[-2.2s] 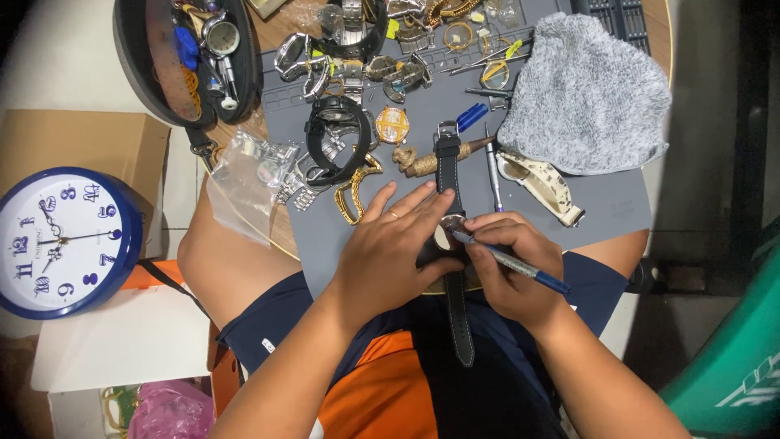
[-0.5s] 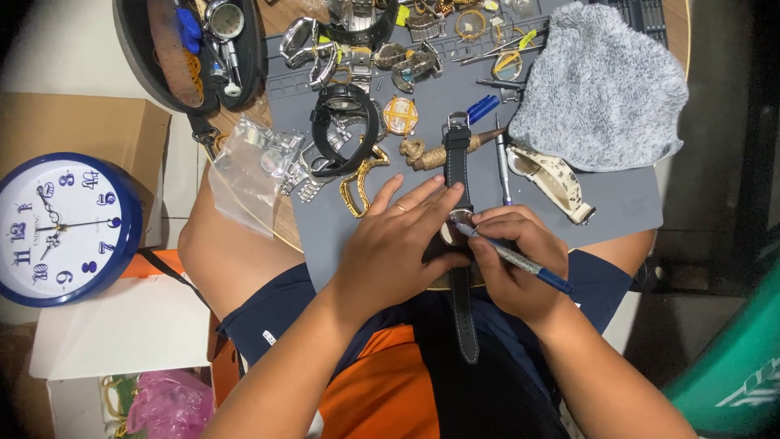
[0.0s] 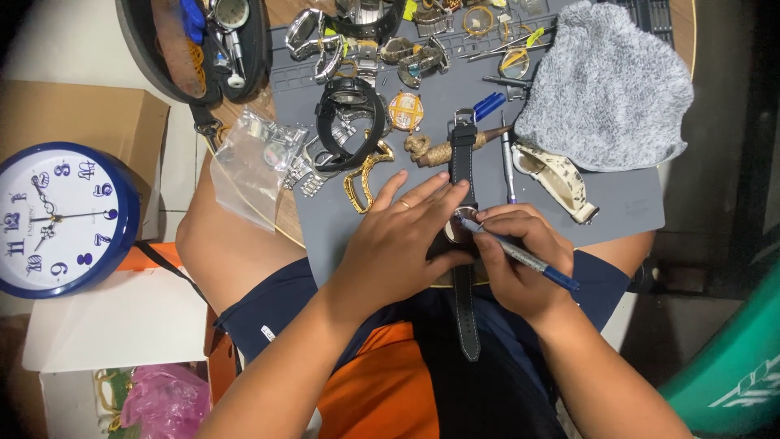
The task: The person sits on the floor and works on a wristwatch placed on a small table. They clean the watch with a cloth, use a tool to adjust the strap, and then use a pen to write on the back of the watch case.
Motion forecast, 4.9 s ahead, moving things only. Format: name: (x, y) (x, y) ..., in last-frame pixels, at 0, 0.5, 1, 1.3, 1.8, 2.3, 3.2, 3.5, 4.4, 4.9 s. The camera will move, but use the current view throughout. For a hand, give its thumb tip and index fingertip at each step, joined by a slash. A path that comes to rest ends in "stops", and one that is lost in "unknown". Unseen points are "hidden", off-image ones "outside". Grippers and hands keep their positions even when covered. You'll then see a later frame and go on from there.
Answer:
blue and silver marker pen: (519, 255) (519, 257) (523, 255) (524, 255) (523, 257) (533, 254) stops
right hand: (476, 228)/(484, 227) (479, 228)/(483, 228) (481, 229)/(490, 229) (482, 226)/(487, 229) (486, 226)/(489, 232) (494, 226)/(497, 229) stops

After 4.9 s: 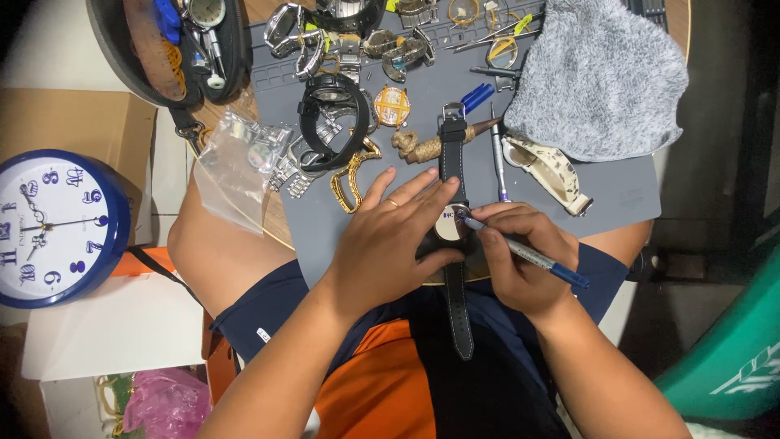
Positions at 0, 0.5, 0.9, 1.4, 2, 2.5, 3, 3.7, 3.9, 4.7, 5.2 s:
right hand: (485, 224)/(487, 228) (485, 222)/(488, 223) (486, 222)/(487, 226) (495, 220)/(495, 231) (486, 234)/(490, 238) (480, 233)/(485, 237) (474, 234)/(480, 232) (472, 235)/(478, 232) (475, 237)/(480, 235) (473, 235)/(479, 233) (472, 231)/(477, 231)

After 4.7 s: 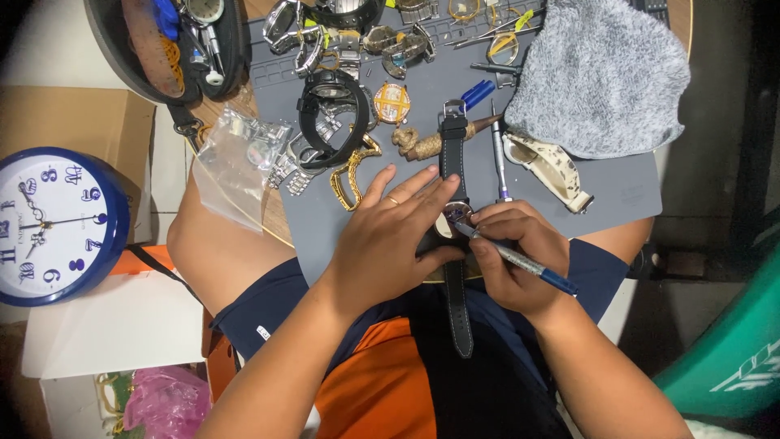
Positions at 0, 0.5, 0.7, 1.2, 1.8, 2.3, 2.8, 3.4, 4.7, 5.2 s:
blue and silver marker pen: (514, 257) (514, 259) (514, 259) (517, 255) (523, 255) (523, 256) (527, 256) (585, 260) (494, 102) (495, 91)
left hand: (460, 257)/(458, 178) (461, 257)/(457, 178) (461, 257)/(457, 178) (461, 257)/(457, 178) (460, 257)/(457, 178) (460, 256)/(456, 178) (460, 257)/(458, 178) (461, 256)/(459, 179) (453, 283)/(447, 201) (461, 290)/(446, 207)
right hand: (473, 233)/(479, 231) (472, 228)/(477, 228) (473, 229)/(477, 232) (476, 228)/(479, 230) (484, 223)/(486, 233) (487, 225)/(487, 238) (492, 222)/(491, 237) (548, 231)/(545, 245) (506, 159)/(473, 100) (522, 145)/(478, 97)

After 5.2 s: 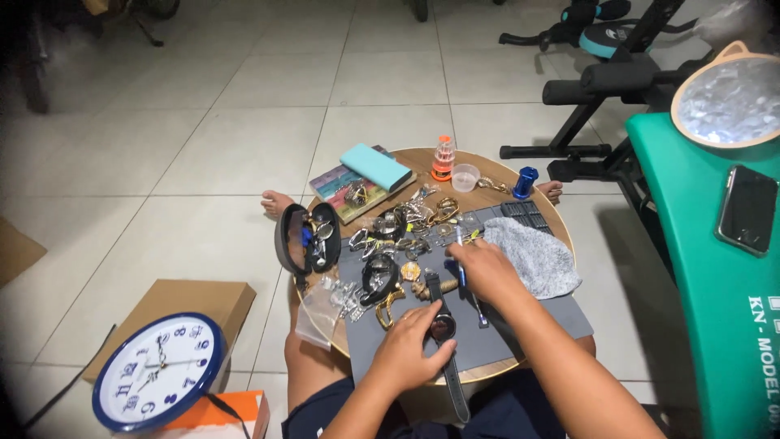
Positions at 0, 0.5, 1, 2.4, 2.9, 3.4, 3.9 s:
wristwatch with black leather strap: (442, 326) (441, 321) (441, 321) (441, 321) (440, 319) (450, 328) (405, 369)
blue and silver marker pen: (461, 256) (497, 316) (507, 341) (489, 314) (461, 277) stops
blue pen cap: hidden (453, 309) (425, 318) (471, 289) (457, 250) (468, 252) (468, 252)
left hand: (452, 343)/(440, 303) (441, 324)/(435, 299) (416, 314)/(431, 308) (437, 340)/(416, 311) (440, 329)/(433, 321) (448, 338)/(450, 322) (410, 377)/(411, 365)
right hand: (479, 280)/(451, 257) (468, 322)/(469, 311) (529, 341)/(486, 327) (475, 316)/(480, 314) (488, 333)/(466, 297) (465, 342)/(460, 303) (497, 307)/(488, 287)

